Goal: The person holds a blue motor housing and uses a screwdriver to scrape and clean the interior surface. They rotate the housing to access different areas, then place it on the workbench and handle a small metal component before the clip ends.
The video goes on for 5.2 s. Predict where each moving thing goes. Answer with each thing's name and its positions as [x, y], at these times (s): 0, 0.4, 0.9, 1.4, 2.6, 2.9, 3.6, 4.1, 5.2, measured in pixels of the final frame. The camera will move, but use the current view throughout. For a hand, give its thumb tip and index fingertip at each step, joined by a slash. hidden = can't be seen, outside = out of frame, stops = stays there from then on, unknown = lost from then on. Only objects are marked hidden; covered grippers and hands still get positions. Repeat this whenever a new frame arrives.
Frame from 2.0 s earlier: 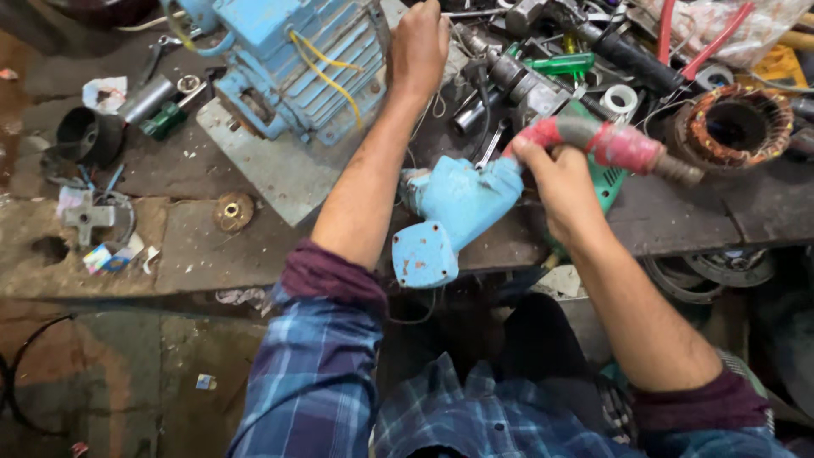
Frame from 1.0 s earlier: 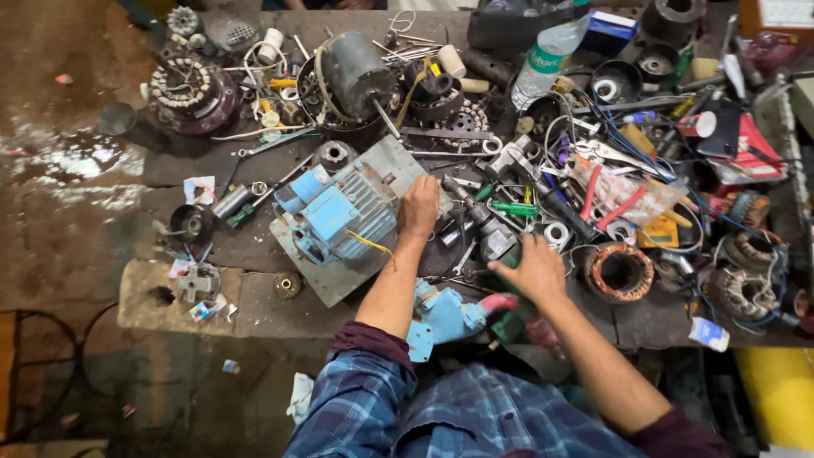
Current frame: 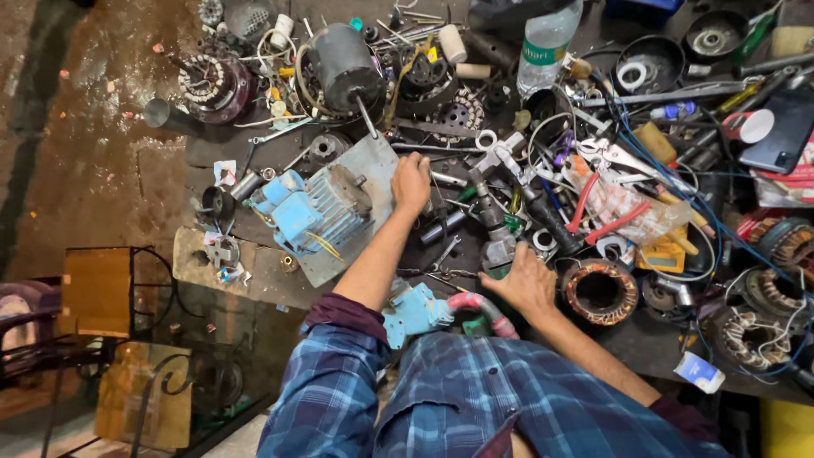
bundle of thin string: hidden hidden hidden [447, 294] [377, 278] [375, 311] [399, 315] [381, 318] [378, 305]
left hand: [425, 163]/[422, 168] [443, 187]/[443, 197] [467, 235]/[461, 243] [440, 295]/[435, 307] [288, 271]/[317, 268] [294, 299]/[317, 298] [391, 324]/[389, 321] [366, 323]/[367, 318] [365, 317]/[366, 315]
right hand: [480, 279]/[520, 254] [481, 279]/[521, 257] [477, 283]/[516, 258] [475, 285]/[517, 264] [433, 299]/[434, 283] [449, 314]/[451, 300] [403, 326]/[404, 306] [381, 334]/[386, 311] [395, 313]/[403, 297]

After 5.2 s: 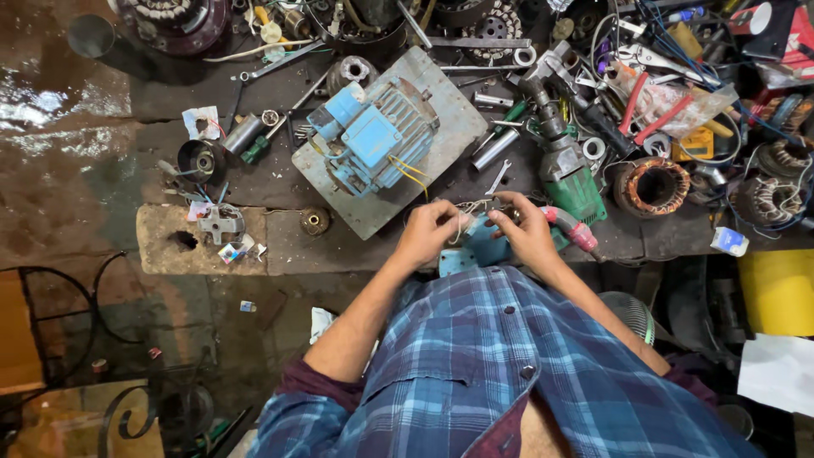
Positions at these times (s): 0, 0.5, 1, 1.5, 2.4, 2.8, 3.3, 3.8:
bundle of thin string: [471, 210] [478, 201] [473, 215] [462, 211] [469, 216] [480, 220] [465, 214] [450, 210]
left hand: [465, 221]/[457, 224] [473, 210]/[472, 182] [464, 219]/[461, 213] [439, 204]/[438, 204] [448, 189]/[457, 199] [461, 221]/[456, 222] [463, 234]/[448, 212] [436, 205]/[430, 207]
right hand: [491, 213]/[491, 198] [486, 214]/[485, 198] [481, 225]/[480, 207] [495, 224]/[489, 206] [490, 236]/[483, 216] [498, 233]/[496, 213] [487, 236]/[483, 215] [499, 227]/[499, 212]

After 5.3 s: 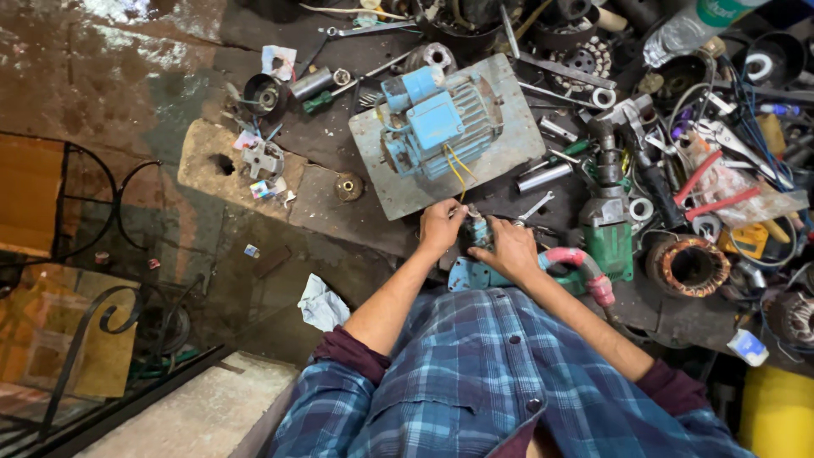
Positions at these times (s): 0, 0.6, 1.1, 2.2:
blue pump housing with red hose: [493, 265] [492, 268] [494, 266] [503, 283]
bundle of thin string: [466, 214] [463, 220] [415, 240] [437, 211]
left hand: [467, 209]/[461, 211] [454, 213]/[447, 221] [386, 245]/[391, 252] [418, 163]/[412, 168]
right hand: [471, 253]/[490, 216] [471, 255]/[490, 219] [480, 244]/[488, 222] [448, 259]/[451, 280]

